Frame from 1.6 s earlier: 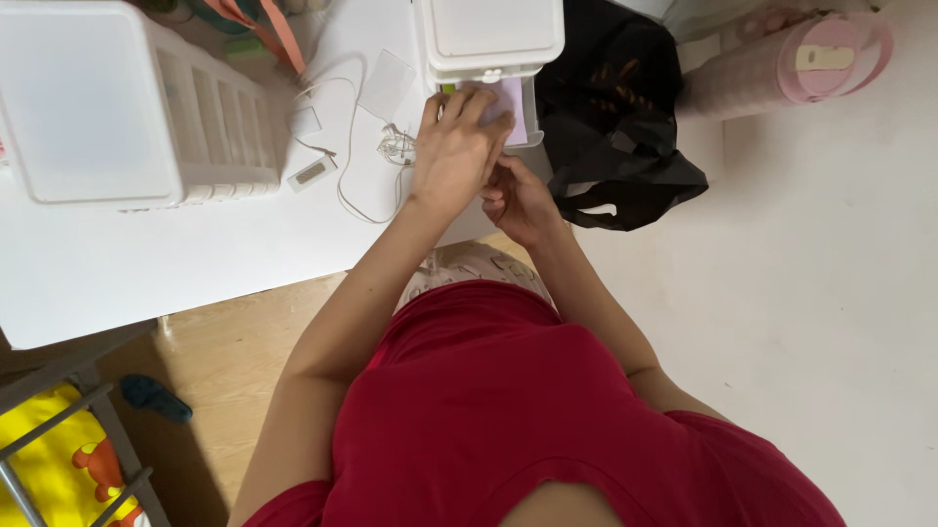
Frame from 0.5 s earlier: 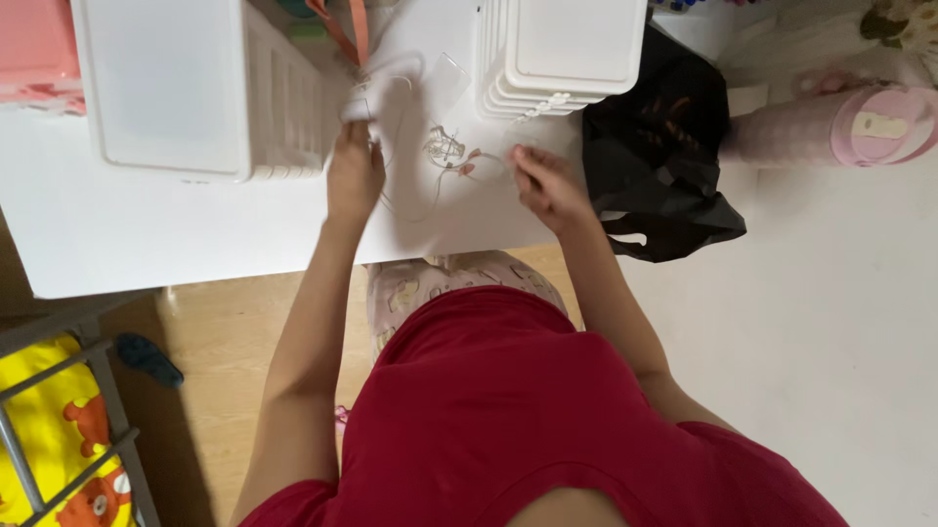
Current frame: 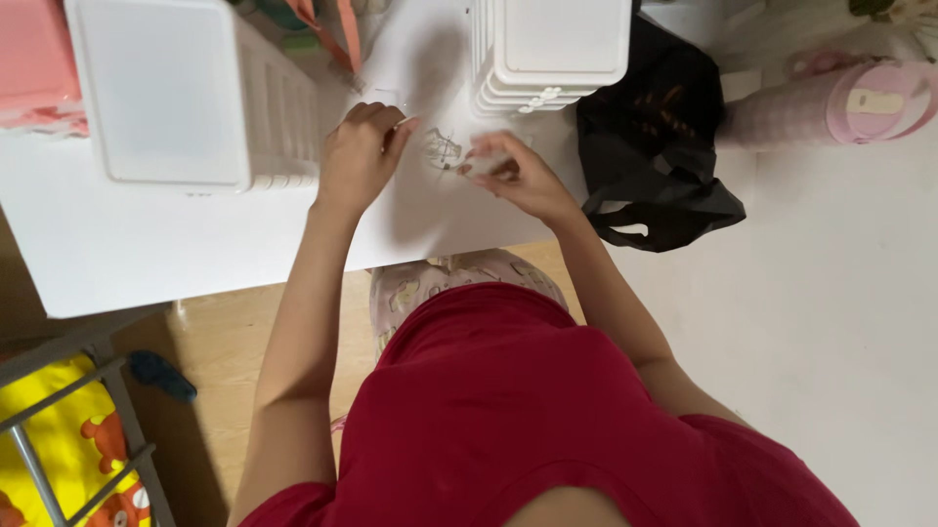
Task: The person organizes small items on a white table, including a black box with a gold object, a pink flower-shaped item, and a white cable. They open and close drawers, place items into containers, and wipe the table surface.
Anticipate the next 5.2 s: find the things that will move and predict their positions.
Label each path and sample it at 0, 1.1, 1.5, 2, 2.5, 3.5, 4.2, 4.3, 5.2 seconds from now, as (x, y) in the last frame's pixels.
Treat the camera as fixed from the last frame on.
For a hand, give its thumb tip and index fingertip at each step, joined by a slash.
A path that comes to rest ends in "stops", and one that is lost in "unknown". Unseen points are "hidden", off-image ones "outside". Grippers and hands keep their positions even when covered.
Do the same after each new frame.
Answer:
white cable: (437, 146) (468, 107) (415, 154) (380, 94) (377, 87) (377, 83) (382, 193) (324, 182) (29, 218)
left hand: (410, 125)/(400, 129) (361, 141)/(362, 185) (320, 54)/outside (372, 74)/(386, 48) (377, 67)/(411, 105) (392, 88)/(387, 37) (407, 193)/(420, 205) (339, 179)/(362, 175) (80, 168)/(135, 223)
right hand: (472, 182)/(472, 151) (551, 80)/(552, 60) (488, 169)/(480, 160) (452, 161)/(445, 158) (431, 148)/(428, 147) (441, 138)/(436, 144) (442, 132)/(420, 120) (400, 154)/(376, 148) (109, 208)/(82, 174)

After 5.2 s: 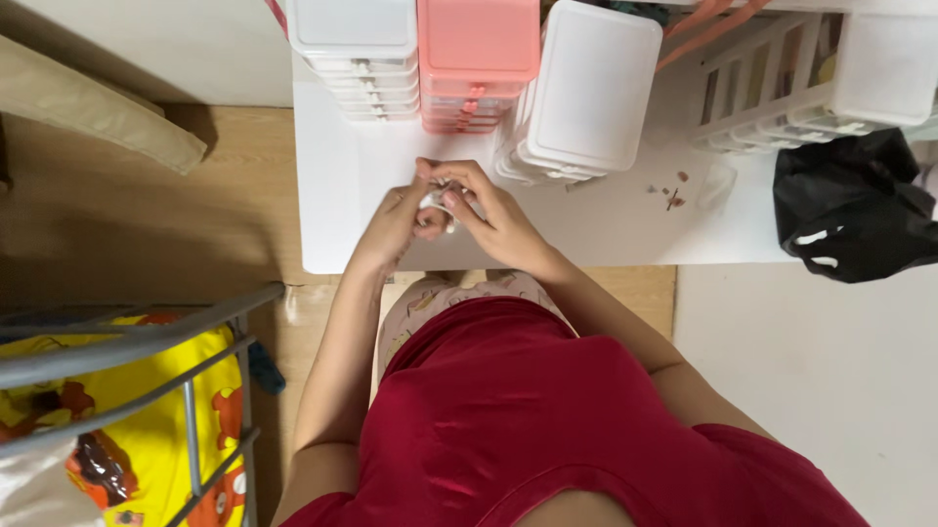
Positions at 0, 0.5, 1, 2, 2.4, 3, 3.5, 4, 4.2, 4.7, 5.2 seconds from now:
white cable: (437, 208) (408, 184) (420, 184) (400, 155) (373, 122) (359, 114) (357, 106) (364, 105) (372, 102) (360, 97) hidden
clear drawer with green-labelled packet: (375, 111) (375, 111) (359, 103) (367, 137) (369, 136) (367, 134) (365, 126) (359, 122) (365, 120) (357, 106) (355, 90)
left hand: (422, 167)/(443, 217) (395, 149)/(419, 177) (351, 106)/(373, 108) (369, 181)/(384, 184) (371, 183)/(387, 185) (374, 174)/(387, 175) (346, 155)/(337, 143) (381, 155)/(355, 109) (379, 150)/(357, 100) (362, 125)/(348, 110) (353, 111)/(346, 103)
right hand: (442, 204)/(434, 173) (419, 190)/(400, 157) (432, 191)/(422, 167) (416, 156)/(411, 136) (383, 141)/(381, 139) (386, 132)/(371, 115) (396, 129)/(377, 109) (388, 156)/(380, 118) (385, 168)/(381, 118) (379, 157)/(382, 106) (378, 156)/(378, 103)

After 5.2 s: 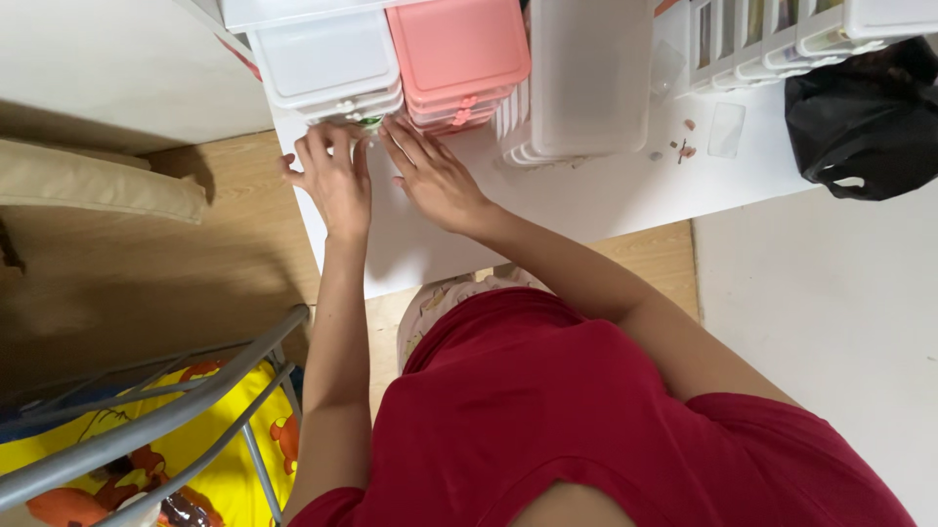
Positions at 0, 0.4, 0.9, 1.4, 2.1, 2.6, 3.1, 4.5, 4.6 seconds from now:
clear drawer with green-labelled packet: (359, 123) (348, 137) (315, 143) hidden hidden hidden hidden hidden hidden
small blue and white packet: hidden hidden hidden (567, 154) (681, 175) (683, 202) (728, 177) (785, 193) (778, 200)
left hand: (362, 144)/(353, 138) (353, 133)/(291, 151) (408, 211)/(376, 212) (526, 235)/(526, 228) (646, 188)/(646, 180) (655, 195)/(654, 190) (710, 127)/(727, 138) (699, 112)/(724, 118) (685, 115)/(715, 119)
right hand: (395, 184)/(385, 132) (456, 241)/(448, 234) (590, 168)/(583, 147) (579, 164)/(579, 158) (711, 168)/(699, 156) (701, 199)/(679, 185) (731, 186)/(716, 189) (791, 203)/(787, 192) (783, 212)/(778, 202)

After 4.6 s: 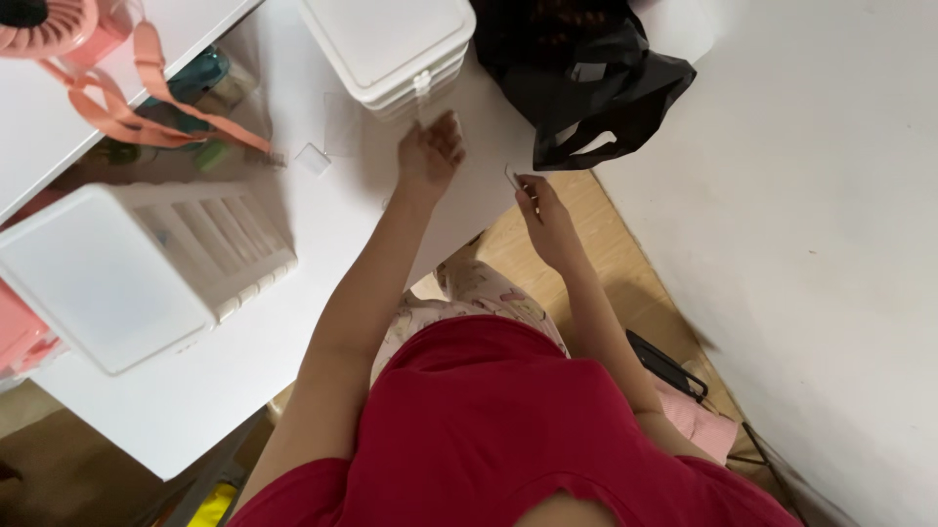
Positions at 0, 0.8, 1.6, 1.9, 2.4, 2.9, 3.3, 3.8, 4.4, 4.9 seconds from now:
small blue and white packet: (514, 180) (509, 148) (522, 188) (514, 175) (476, 160) (467, 155) (438, 164) (413, 180) (213, 327) (155, 395)
clear drawer with blue and red box: (422, 108) (448, 141) (429, 116) (440, 131) (433, 146) (427, 120) hidden hidden hidden hidden
wide clear drawer with nail supplies: (90, 393) (90, 393) (90, 393) (90, 393) (90, 393) (90, 393) (90, 393) (90, 393) (55, 424) (115, 413)
left hand: (418, 120)/(448, 113) (460, 164)/(476, 159) (435, 122)/(447, 121) (451, 152)/(466, 150) (451, 172)/(463, 174) (434, 142)/(447, 135) (413, 152)/(429, 144) (297, 304)/(311, 293) (175, 339)/(189, 342) (210, 382)/(234, 373)
right hand: (519, 193)/(521, 179) (516, 161)/(517, 143) (527, 202)/(531, 187) (520, 188)/(523, 173) (475, 165)/(470, 148) (475, 159)/(471, 141) (454, 159)/(444, 123) (419, 184)/(408, 170) (219, 326)/(215, 313) (167, 401)/(155, 390)

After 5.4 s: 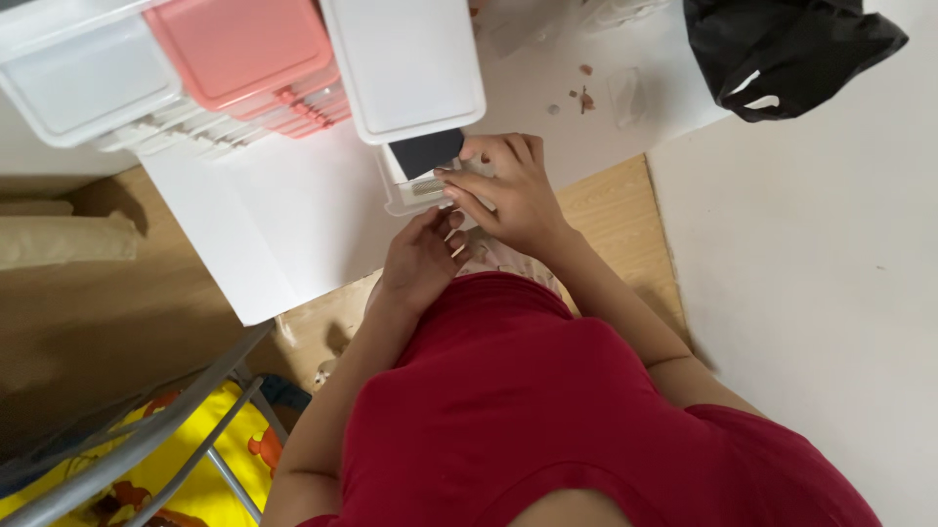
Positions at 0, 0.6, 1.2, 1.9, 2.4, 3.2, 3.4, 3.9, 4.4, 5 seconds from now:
wide clear drawer with nail supplies: (428, 176) (438, 136) (370, 161) (370, 161) (370, 161) (370, 161) (370, 161) (370, 161) (370, 161) (335, 154)
small crinkled clear wrapper: hidden hidden (474, 77) (487, 163) (460, 193) (461, 201) (465, 214) (492, 202) (467, 220) (362, 210)
clear flat plastic case piece: (501, 28) (501, 28) (501, 28) (501, 28) (500, 47) (504, 62) (511, 69) (511, 69) (506, 83) (491, 85)
clear rectangular plastic lid: (626, 97) (626, 97) (626, 97) (626, 97) (626, 97) (626, 97) (626, 97) (601, 113) (495, 83) (489, 82)
left hand: (430, 209)/(446, 207) (417, 147)/(443, 146) (447, 189)/(467, 185) (478, 148)/(483, 133) (451, 183)/(451, 166) (456, 196)/(441, 168) (460, 206)/(448, 180) (487, 189)/(482, 166) (457, 208)/(470, 205) (319, 166)/(370, 153)
right hand: (452, 196)/(445, 178) (567, 86)/(560, 69) (468, 55)/(471, 50) (536, 97)/(534, 95) (510, 59)/(503, 19) (528, 75)/(522, 70) (589, 109)/(612, 79) (607, 115)/(629, 92) (529, 69)/(486, 79) (493, 70)/(484, 84)

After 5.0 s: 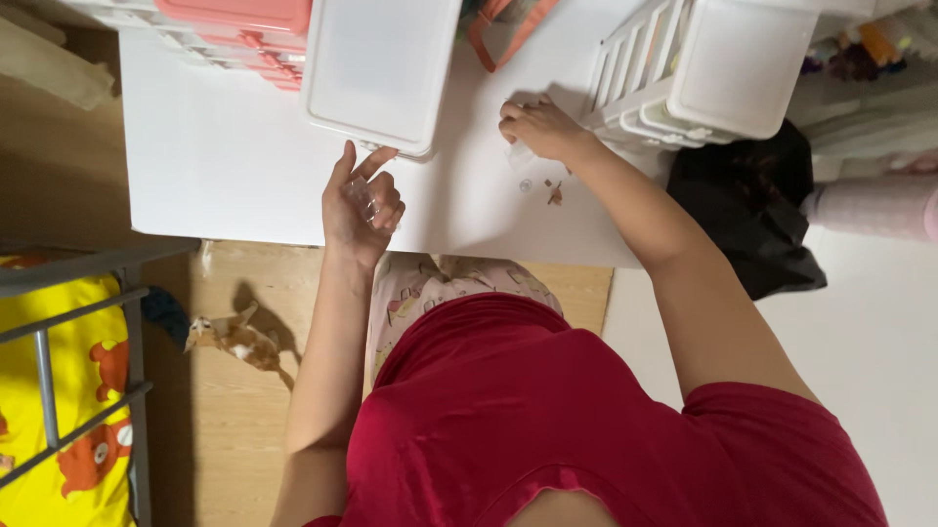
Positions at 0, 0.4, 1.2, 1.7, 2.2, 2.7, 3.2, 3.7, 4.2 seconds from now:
wide clear drawer with nail supplies: (366, 143) (380, 155) (385, 215) (387, 223) stops
black square box: hidden hidden (371, 212) (371, 212) (371, 212) (373, 217) (306, 242) (355, 241) (389, 241)
small crinkled clear wrapper: (363, 198) (384, 202) (376, 289) (377, 293) hidden hidden hidden (335, 249) (364, 249)
clear flat plastic case piece: (522, 143) (535, 142) (410, 195) (404, 198) (450, 195) (478, 204) (429, 214) (403, 186) hidden
clear rectangular plastic lid: (522, 139) (532, 143) (405, 198) (399, 202) (444, 200) (473, 208) (424, 217) hidden hidden
left hand: (344, 143)/(395, 153) (377, 157)/(398, 164) (387, 256)/(407, 265) (386, 261)/(406, 270) (389, 272)/(413, 287) (385, 243)/(369, 167) (331, 276)/(290, 193) (363, 273)/(350, 194) (383, 276)/(383, 197)
right hand: (529, 133)/(516, 140) (535, 147)/(531, 131) (432, 225)/(413, 224) (424, 223)/(402, 207) (488, 208)/(473, 198) (467, 225)/(488, 180) (417, 228)/(418, 216) (410, 219)/(399, 186) (428, 214)/(422, 182)

